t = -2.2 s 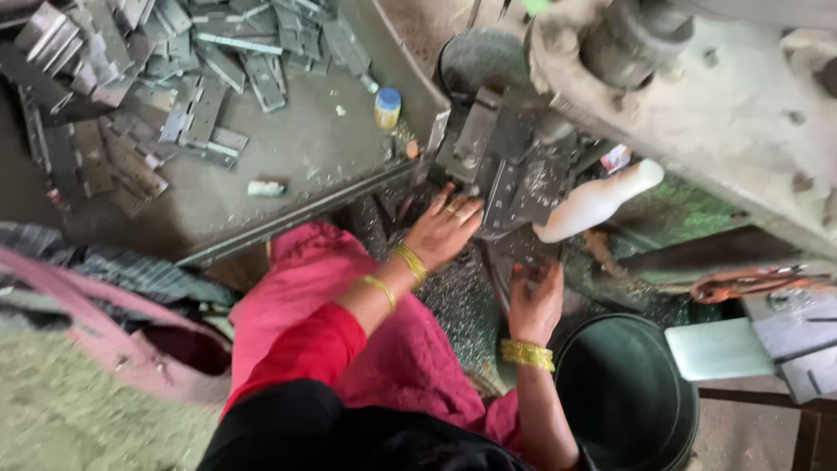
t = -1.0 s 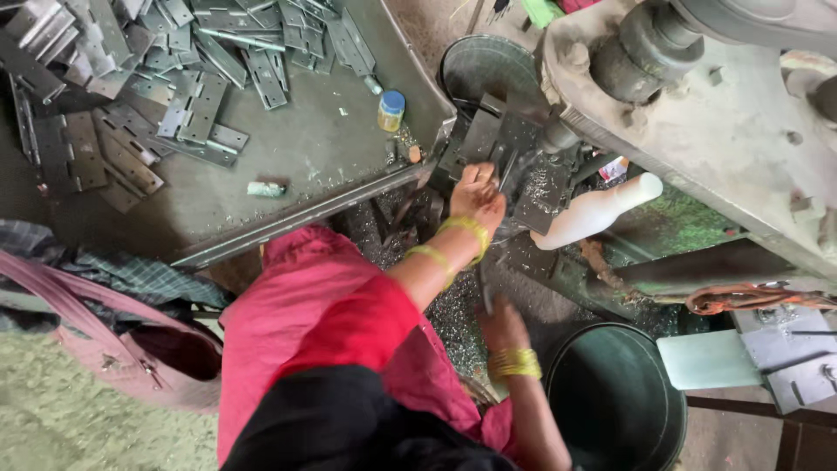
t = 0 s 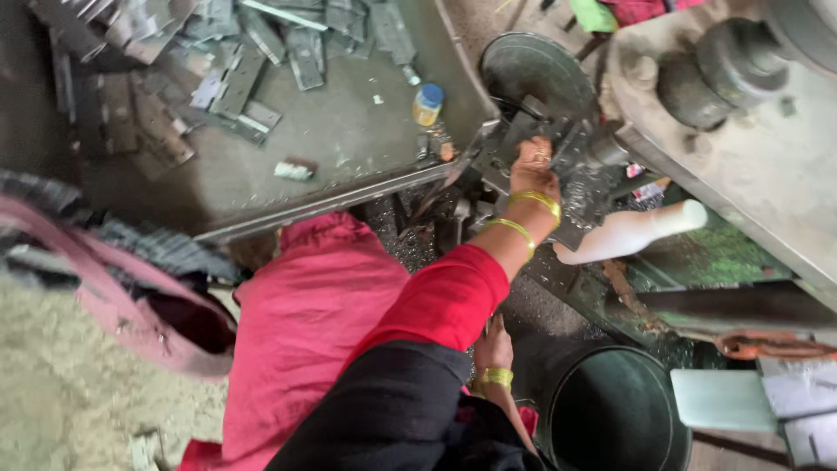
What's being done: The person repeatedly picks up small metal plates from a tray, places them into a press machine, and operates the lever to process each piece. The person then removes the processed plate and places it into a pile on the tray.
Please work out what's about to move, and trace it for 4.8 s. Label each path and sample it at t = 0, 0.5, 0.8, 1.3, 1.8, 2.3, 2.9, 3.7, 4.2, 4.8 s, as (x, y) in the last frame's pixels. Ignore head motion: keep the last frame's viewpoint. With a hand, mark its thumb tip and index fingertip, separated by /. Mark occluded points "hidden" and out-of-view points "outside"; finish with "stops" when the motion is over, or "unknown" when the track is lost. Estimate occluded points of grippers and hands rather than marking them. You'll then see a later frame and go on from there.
metal press lever: (492, 318) (519, 307) (521, 299) (515, 284) (504, 289) (509, 292) (509, 299) (518, 297) (543, 309) (527, 299)
steel hinge plate: (229, 80) (230, 91) (281, 115) (555, 187) (581, 172) (577, 177) (579, 163) (582, 197) (608, 210) (586, 187)
left hand: (559, 180)/(559, 157) (286, 109)/(279, 100) (281, 116)/(276, 112) (521, 195)/(529, 176) (536, 200)/(536, 191) (533, 200)/(532, 185) (545, 196)/(550, 171) (536, 214)/(545, 188) (587, 220)/(585, 213) (542, 218)/(539, 198)
right hand: (488, 321)/(496, 315) (513, 329)/(523, 331) (513, 328)/(526, 324) (499, 309)/(523, 304) (492, 313)/(502, 315) (492, 308)/(504, 314) (494, 319)/(506, 323) (536, 312)/(554, 309) (530, 311)/(544, 302) (507, 307)/(529, 298)

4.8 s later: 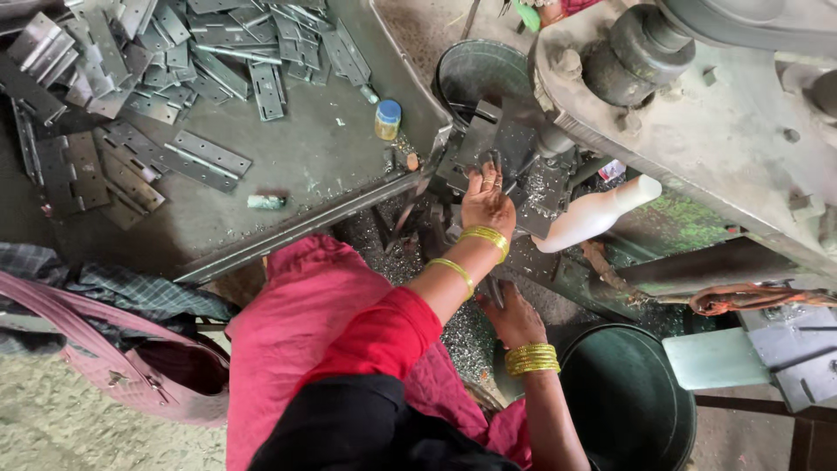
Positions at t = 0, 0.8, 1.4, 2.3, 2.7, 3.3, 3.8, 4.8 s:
metal press lever: (494, 288) (473, 292) (484, 295) (483, 308) (496, 273) (527, 282) (527, 282) (475, 299)
steel hinge plate: (510, 173) (506, 171) (508, 164) (492, 145) hidden hidden hidden hidden
steel hinge plate: (268, 90) (268, 90) (268, 90) (268, 90) (268, 90) (321, 162) (442, 240) (493, 197)
left hand: (496, 208)/(490, 189) (486, 210)/(485, 193) (484, 204)/(479, 186) (491, 178)/(498, 152) (329, 125)/(312, 108) (335, 185)/(330, 164) (438, 235)/(438, 228) (476, 222)/(474, 215)
right hand: (478, 299)/(500, 286) (468, 317)/(483, 323) (474, 319)/(485, 318) (494, 318)/(514, 315) (525, 291)/(529, 286) (406, 260)/(427, 227) (461, 253)/(460, 238) (467, 319)/(478, 322)

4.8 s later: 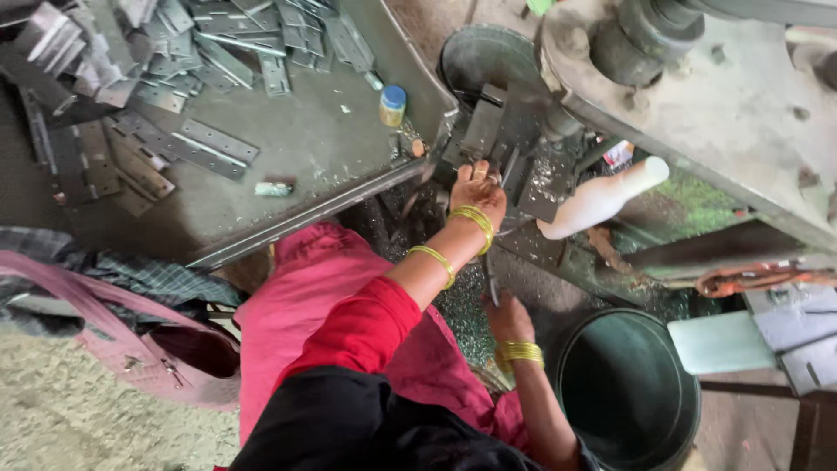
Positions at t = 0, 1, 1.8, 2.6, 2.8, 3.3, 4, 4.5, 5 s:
metal press lever: (489, 277) (484, 278) (509, 271) (491, 263) (484, 283) (486, 281) (489, 285) (482, 278) (499, 278)
steel hinge plate: (507, 170) (520, 141) (502, 191) (506, 158) (511, 164) (513, 149) (528, 121) (502, 123) hidden
left hand: (490, 198)/(488, 192) (502, 166)/(500, 135) (484, 216)/(491, 206) (496, 180)/(492, 174) (495, 184)/(494, 176) (496, 180)/(495, 156) (500, 146)/(495, 139) (497, 165)/(500, 140) (234, 165)/(235, 154)
right hand: (481, 297)/(492, 301) (483, 299)/(494, 303) (530, 270)/(544, 258) (483, 290)/(500, 289) (474, 304)/(485, 308) (482, 302)/(495, 307) (483, 303)/(497, 304) (476, 310)/(489, 313) (523, 277)/(532, 277)

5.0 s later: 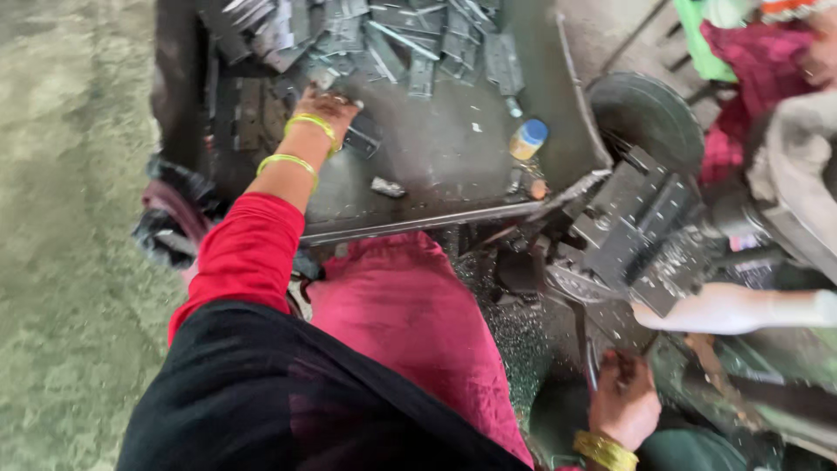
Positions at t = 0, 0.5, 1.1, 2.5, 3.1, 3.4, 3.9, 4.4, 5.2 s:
metal press lever: (586, 347) (595, 323) (582, 327) (547, 328) (552, 332) (552, 337) (550, 336) (553, 329) (585, 332)
steel hinge plate: (347, 128) (535, 190) (622, 231) (634, 225) (635, 227) (645, 210) (649, 209) (656, 189) (635, 236)
left hand: (347, 146)/(350, 136) (507, 172)/(518, 160) (594, 254)/(604, 233) (590, 254)/(591, 241) (573, 216)/(577, 201) (601, 203)/(619, 188) (623, 227)/(624, 204) (619, 213)/(622, 190) (613, 252)/(615, 239)
right hand: (606, 352)/(615, 355) (602, 336)/(607, 332) (567, 342)/(586, 335) (534, 344)/(549, 346) (535, 350)/(547, 356) (540, 348)/(552, 356) (535, 345)/(547, 354) (529, 350)/(543, 351) (568, 336)/(582, 337)

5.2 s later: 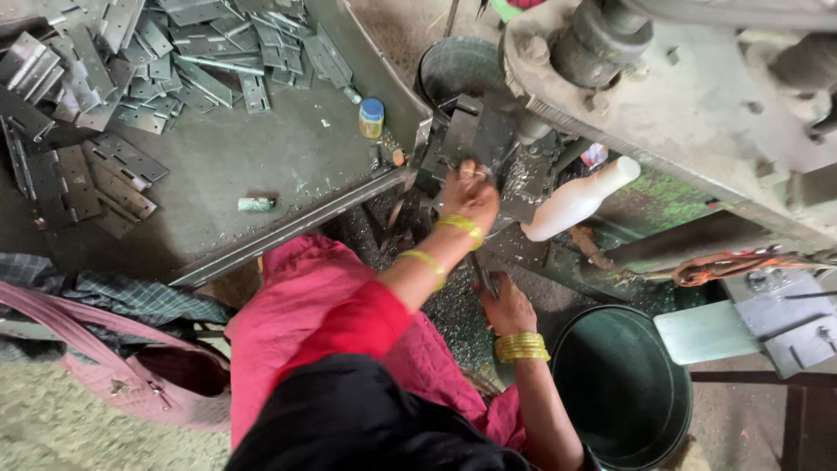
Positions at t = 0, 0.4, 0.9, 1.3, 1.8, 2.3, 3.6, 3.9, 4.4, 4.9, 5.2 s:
metal press lever: (480, 272) (484, 276) (482, 277) (486, 279) (474, 297) (486, 280) (521, 263) (521, 263) (497, 270) (484, 291) (471, 296)
steel hinge plate: (489, 177) (493, 168) (496, 151) (500, 146) (504, 129) hidden hidden hidden hidden hidden hidden
steel hinge plate: (254, 90) (254, 90) (254, 90) (254, 90) (254, 90) (254, 90) (395, 228) (433, 242) (485, 205) (490, 182) (493, 176)
left hand: (483, 197)/(482, 185) (483, 200)/(480, 193) (486, 189)/(483, 176) (483, 183)/(479, 167) (486, 152)/(484, 125) (312, 141)/(313, 141) (394, 243)/(398, 228) (433, 238)/(431, 227) (477, 232)/(474, 222) (483, 204)/(471, 203) (475, 213)/(472, 204)
right hand: (475, 283)/(490, 279) (478, 297)/(496, 292) (473, 303)/(488, 303) (474, 309)/(492, 310) (475, 307)/(490, 306) (526, 292)/(531, 279) (397, 263)/(407, 229) (442, 253)/(440, 241) (503, 283)/(511, 268) (481, 313)/(501, 303) (466, 322)/(481, 322)

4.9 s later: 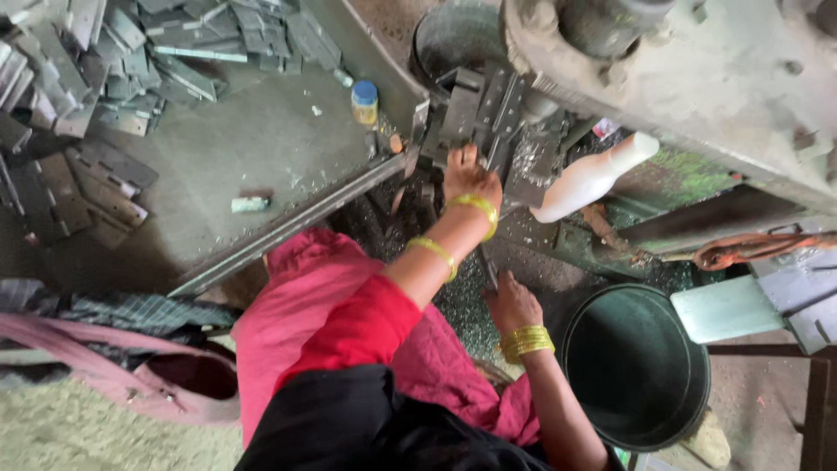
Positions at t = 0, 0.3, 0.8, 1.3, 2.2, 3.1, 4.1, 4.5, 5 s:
metal press lever: (488, 266) (475, 271) (479, 267) (478, 267) (503, 240) (516, 240) (485, 266) (492, 261) (477, 271)
steel hinge plate: (490, 150) (493, 144) (495, 135) (492, 134) (451, 137) (436, 178) (489, 149) (498, 139) (500, 125)
left hand: (484, 174)/(472, 174) (476, 185)/(473, 175) (478, 175)/(475, 175) (471, 169)/(470, 159) (454, 172)/(461, 143) (443, 186)/(436, 174) (479, 175)/(478, 154) (479, 176)/(474, 168) (486, 169)/(486, 141)
right hand: (486, 287)/(506, 276) (472, 296)/(487, 296) (473, 284)/(489, 288) (470, 290)/(486, 292) (485, 276)/(502, 265) (469, 257)/(494, 246) (473, 288)/(487, 287) (480, 291)/(489, 292) (474, 291)/(485, 293)

